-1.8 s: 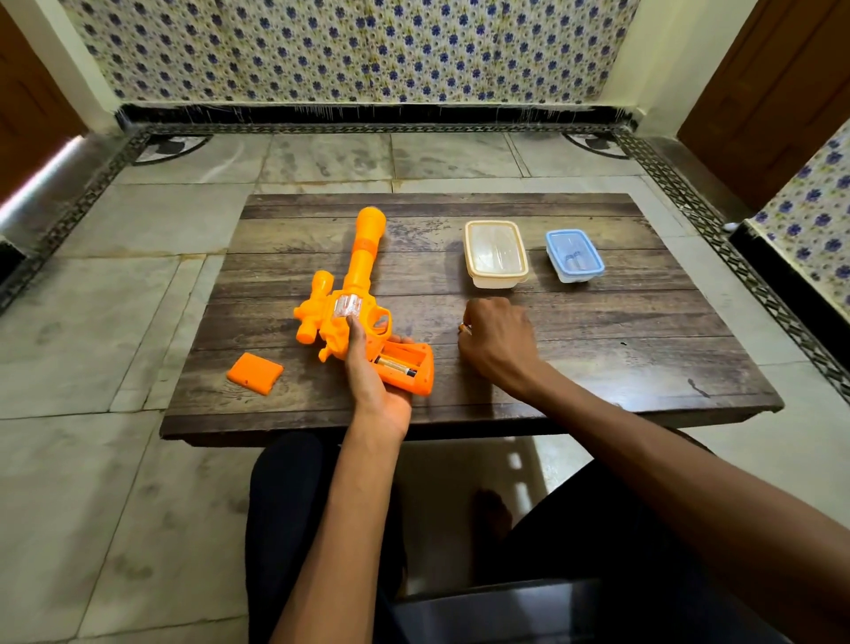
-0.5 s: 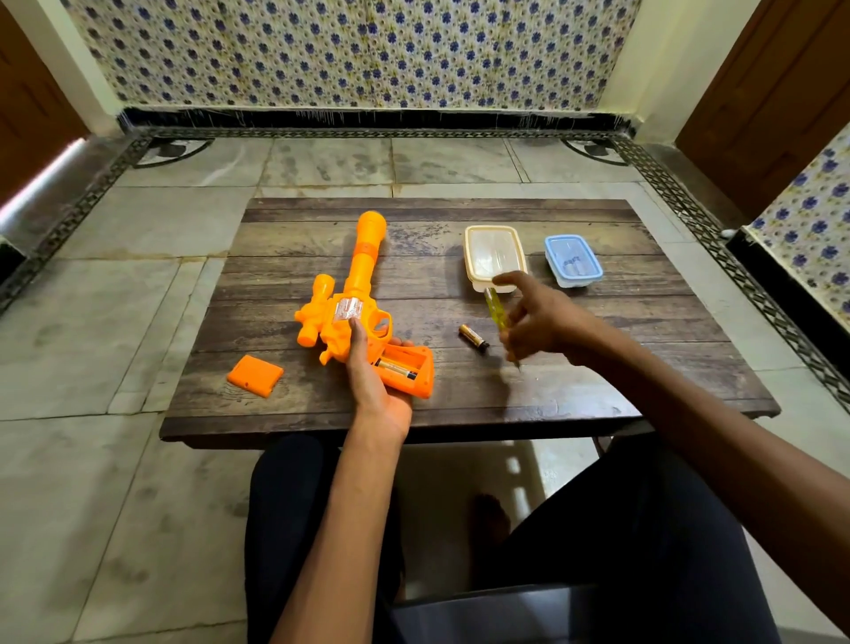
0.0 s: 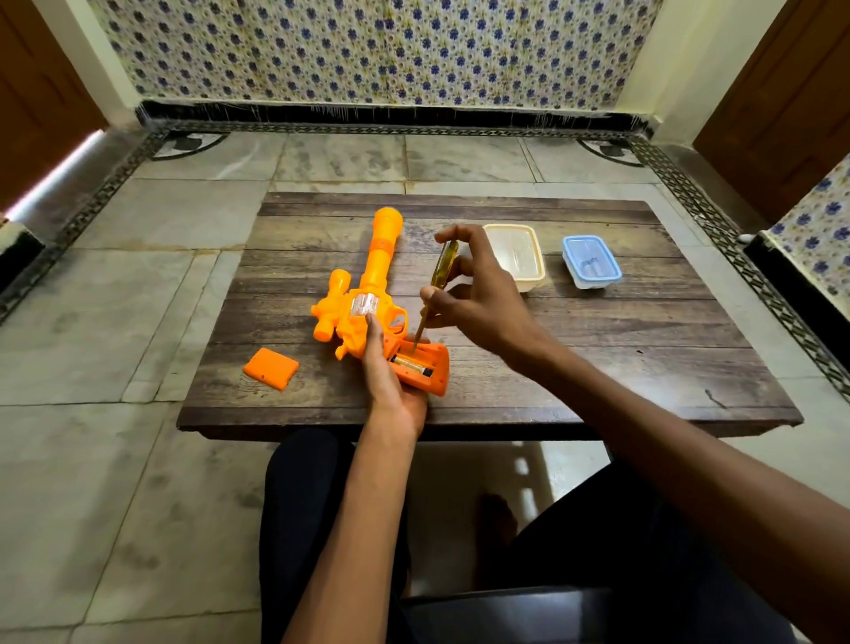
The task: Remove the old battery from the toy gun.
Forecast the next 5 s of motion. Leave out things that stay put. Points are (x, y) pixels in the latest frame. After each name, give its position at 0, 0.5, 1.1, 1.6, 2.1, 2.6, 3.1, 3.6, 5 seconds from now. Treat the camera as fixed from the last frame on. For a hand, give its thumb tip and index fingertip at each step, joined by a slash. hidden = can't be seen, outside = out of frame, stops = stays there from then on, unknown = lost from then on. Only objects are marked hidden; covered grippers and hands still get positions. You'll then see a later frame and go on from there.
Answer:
yellow screwdriver: (437, 284) (394, 296) (358, 297) (395, 280) (442, 336) (454, 345) stops
AA battery: (413, 365) (413, 365) (410, 370) (412, 369) (407, 371) (409, 370) (411, 369) (451, 309) (517, 348)
left hand: (375, 313)/(408, 319) (376, 314)/(405, 312) (365, 318)/(400, 320) (362, 318)/(403, 314) (359, 318)/(401, 325) (361, 316)/(409, 312) (373, 320)/(413, 315) (358, 315)/(406, 319) (378, 305)/(402, 315)
right hand: (426, 293)/(441, 242) (396, 301)/(398, 248) (354, 304)/(338, 253) (392, 281)/(392, 242) (429, 345)/(440, 313) (410, 340)/(388, 342) (411, 328)/(395, 347) (440, 291)/(439, 285) (509, 306)/(493, 314)

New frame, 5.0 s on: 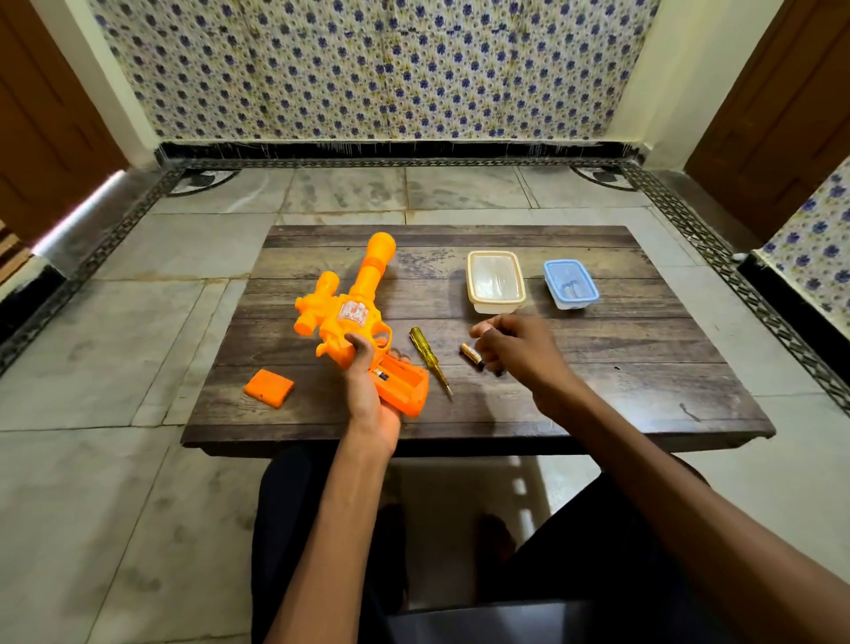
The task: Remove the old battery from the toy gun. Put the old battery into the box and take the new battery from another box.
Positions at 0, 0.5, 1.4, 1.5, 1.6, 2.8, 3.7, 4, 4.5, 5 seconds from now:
orange toy gun: (355, 315) (397, 253) (382, 267) (371, 272) (361, 275) (345, 321) (331, 328) (327, 337) stops
AA battery: (382, 376) (392, 363) (408, 340) (423, 340) (444, 338) (500, 354) stops
left hand: (365, 327)/(388, 336) (425, 277)/(379, 283) (395, 279)/(365, 295) (392, 287)/(370, 303) (382, 287)/(371, 307) (380, 349)/(378, 337) (359, 361)/(362, 362) (336, 370)/(332, 383) (337, 366)/(337, 373) (424, 330)/(429, 329)
right hand: (486, 326)/(472, 334) (405, 285)/(377, 296) (412, 344)/(407, 346) (430, 340)/(428, 343) (445, 333)/(447, 336) (505, 358)/(506, 350) (390, 404)/(396, 377) (389, 408)/(388, 371) (378, 411)/(387, 370) (514, 293)/(528, 314)

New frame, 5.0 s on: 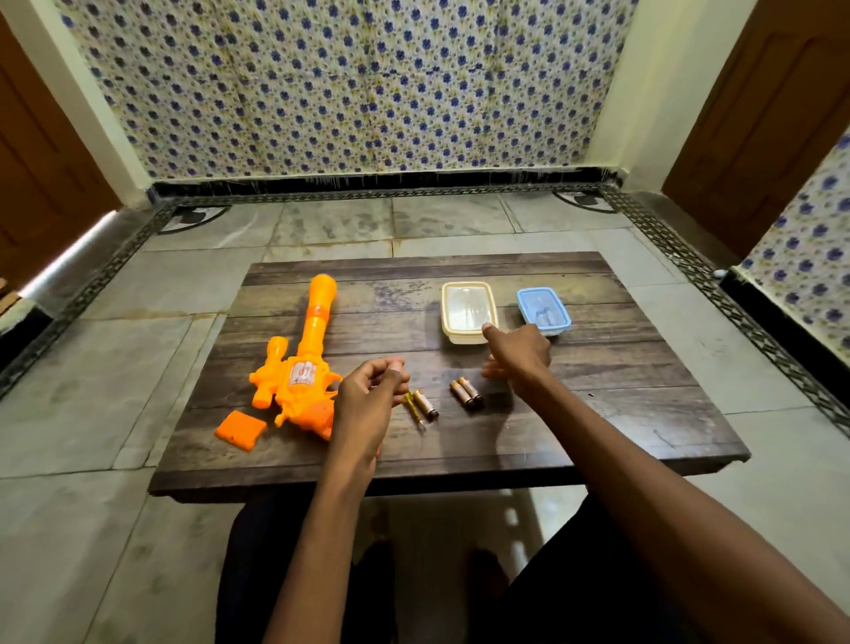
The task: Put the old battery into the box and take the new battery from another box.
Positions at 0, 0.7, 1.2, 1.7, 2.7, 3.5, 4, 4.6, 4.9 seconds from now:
large white plastic container: (469, 316) (441, 330) (465, 400) (442, 379) (440, 433) (424, 415) (387, 396) (383, 402) (373, 395)
cream-rimmed clear lid: (469, 308) (441, 325) (465, 397) (442, 374) (444, 430) (457, 424) (496, 340) (472, 331) (471, 331)
left hand: (396, 365)/(402, 363) (415, 335)/(384, 309) (459, 366)/(453, 363) (428, 350)/(415, 343) (426, 365)/(476, 391) (386, 371)/(430, 382) (347, 358)/(390, 361) (346, 367)/(386, 371) (332, 360)/(375, 362)
right hand: (487, 323)/(503, 343) (490, 331)/(484, 324) (494, 374)/(499, 354) (489, 389)/(499, 375) (475, 403)/(473, 375) (459, 405)/(467, 368) (515, 340)/(507, 331) (493, 368)/(472, 359) (454, 376)/(462, 366)

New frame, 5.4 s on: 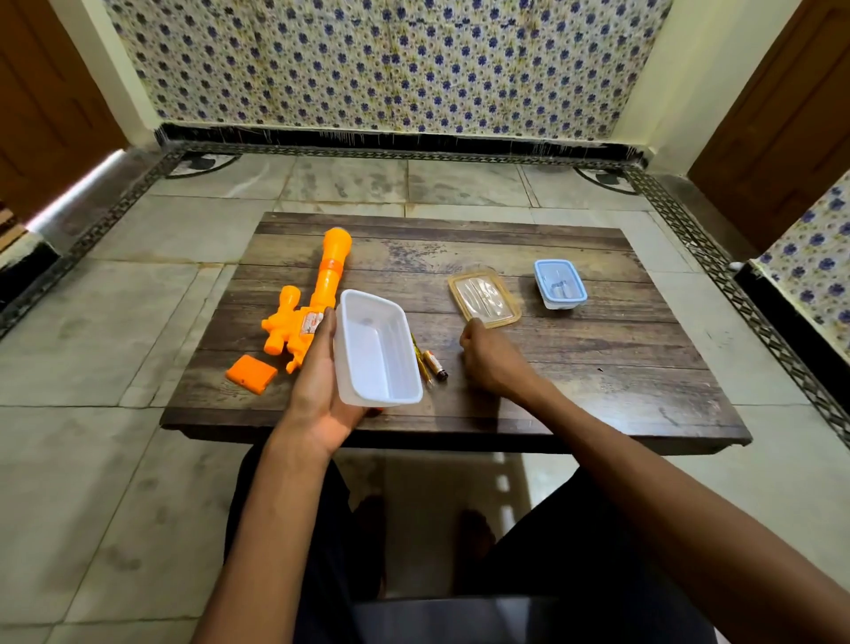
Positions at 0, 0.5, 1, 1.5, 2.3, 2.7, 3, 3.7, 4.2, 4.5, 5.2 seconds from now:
AA battery: (434, 365) (430, 364) (461, 327) (445, 341) (420, 361) (411, 355) (410, 352) (407, 345) (434, 348) hidden hidden
AA battery: hidden hidden hidden hidden (393, 351) (382, 346) (383, 345) (384, 341) (410, 343) hidden hidden
AA battery: hidden hidden hidden hidden (404, 350) (394, 345) (394, 342) (395, 337) (421, 340) hidden hidden
large white plastic container: (377, 349) (370, 350) (383, 349) (395, 345) (401, 344) (392, 340) (385, 338) (388, 339) (412, 333) (434, 335) (476, 353)
cream-rimmed clear lid: (483, 297) (483, 297) (483, 297) (483, 297) (480, 287) (456, 250) (409, 308) (398, 333) (413, 328) (435, 331) (477, 350)
left hand: (333, 308)/(379, 312) (326, 312)/(370, 313) (343, 310)/(385, 315) (368, 324)/(413, 310) (363, 323)/(400, 311) (352, 314)/(388, 305) (333, 311)/(385, 297) (342, 314)/(393, 300) (394, 301)/(419, 297) (427, 310)/(427, 305) (437, 284)/(449, 337)
right hand: (463, 341)/(466, 340) (429, 349)/(443, 350) (463, 311)/(459, 343) (379, 339)/(394, 338) (476, 309)/(481, 311) (500, 268)/(484, 279) (464, 316)/(461, 322) (432, 334)/(444, 336) (437, 326)/(453, 335) (466, 311)/(471, 330) (526, 294)/(499, 336)

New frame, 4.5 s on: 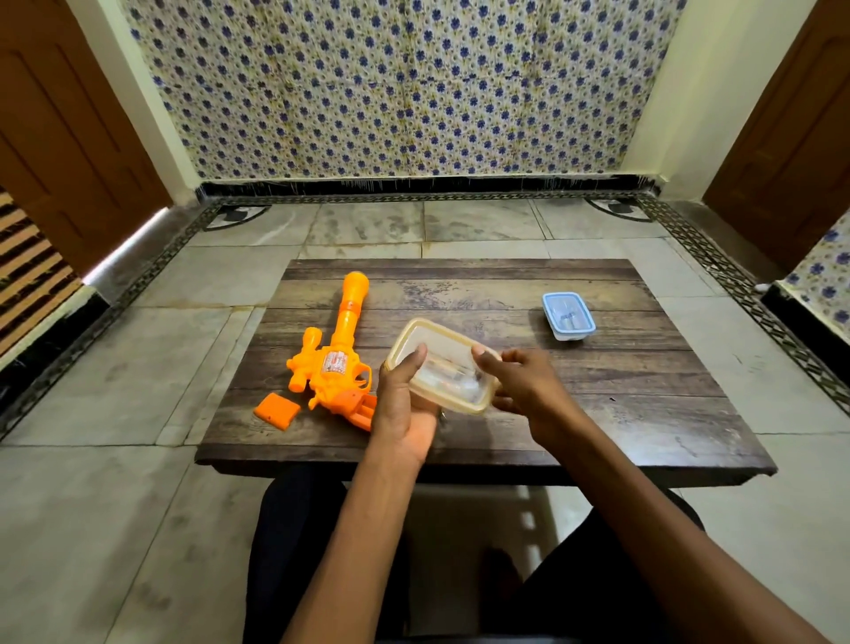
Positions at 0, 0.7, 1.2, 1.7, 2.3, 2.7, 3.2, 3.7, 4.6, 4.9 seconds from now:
large white plastic container: (444, 369) (483, 385) (474, 384) (502, 335) (505, 318) stops
cream-rimmed clear lid: (444, 365) (483, 382) (474, 380) (502, 330) (506, 311) stops
small white plastic container: (567, 321) (567, 321) (567, 321) (567, 321) (567, 321) (567, 321) (568, 320) (570, 319) (456, 398) (451, 396)
blue plastic lid: (568, 313) (568, 313) (568, 313) (568, 313) (568, 313) (568, 313) (569, 312) (573, 315) (453, 393) (447, 392)
bunch of three AA batteries: hidden hidden hidden hidden hidden hidden hidden (567, 326) (460, 399) (457, 400)
left hand: (436, 347)/(437, 341) (444, 322)/(457, 370) (459, 318)/(445, 350) (432, 340)/(436, 340) (435, 344)/(442, 342) (456, 353)/(463, 352) (482, 351)/(489, 350) (492, 342)/(491, 339) (456, 373)/(453, 371) (441, 373)/(440, 376)
right hand: (473, 346)/(479, 363) (527, 328)/(505, 369) (509, 354)/(507, 380) (535, 350)/(529, 346) (534, 331)/(527, 331) (551, 339)/(549, 347) (581, 324)/(585, 336) (602, 325)/(604, 327) (471, 400)/(488, 364) (480, 396)/(492, 376)

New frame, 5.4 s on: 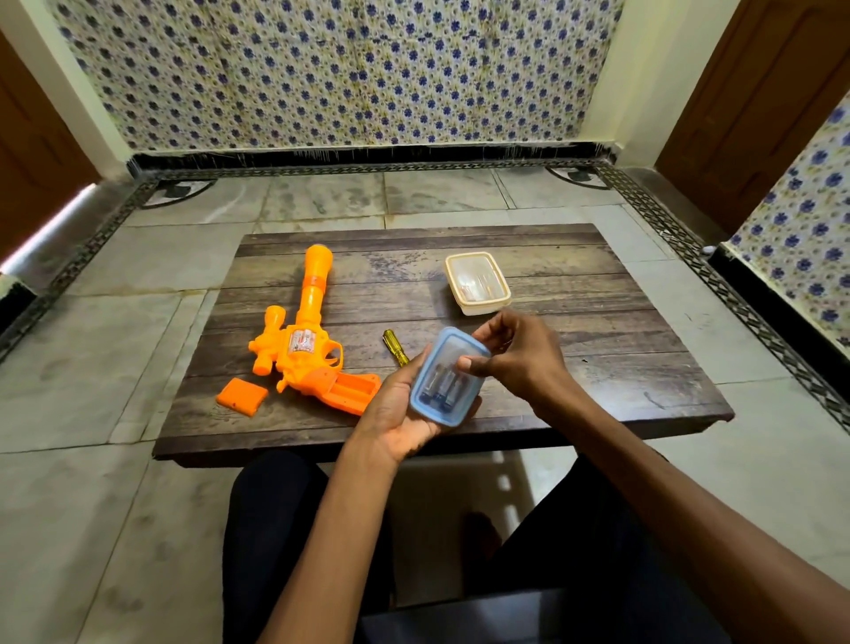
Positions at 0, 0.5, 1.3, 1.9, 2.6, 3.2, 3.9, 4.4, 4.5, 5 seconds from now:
small white plastic container: (449, 380) (458, 377) (432, 356) (436, 350) (465, 337) (478, 322) (481, 305) (440, 324) (438, 332) (452, 348)
blue plastic lid: (450, 376) (465, 373) (524, 343) (543, 346) stops
bunch of three AA batteries: (445, 388) (454, 387) (430, 369) (433, 365) hidden hidden (477, 354) hidden hidden hidden
left hand: (439, 351)/(464, 358) (452, 353)/(471, 359) (423, 340)/(442, 342) (414, 337)/(439, 335) (463, 318)/(454, 313) (475, 306)/(469, 299) (482, 288)/(464, 296) (419, 310)/(425, 313) (419, 322)/(423, 323) (442, 322)/(448, 333)
right hand: (458, 365)/(479, 343) (465, 361)/(489, 337) (532, 360)/(531, 352) (511, 333)/(501, 341) (459, 328)/(448, 329) (469, 315)/(453, 316) (470, 329)/(466, 329) (512, 317)/(510, 348) (511, 336)/(513, 356) (520, 363)/(517, 359)

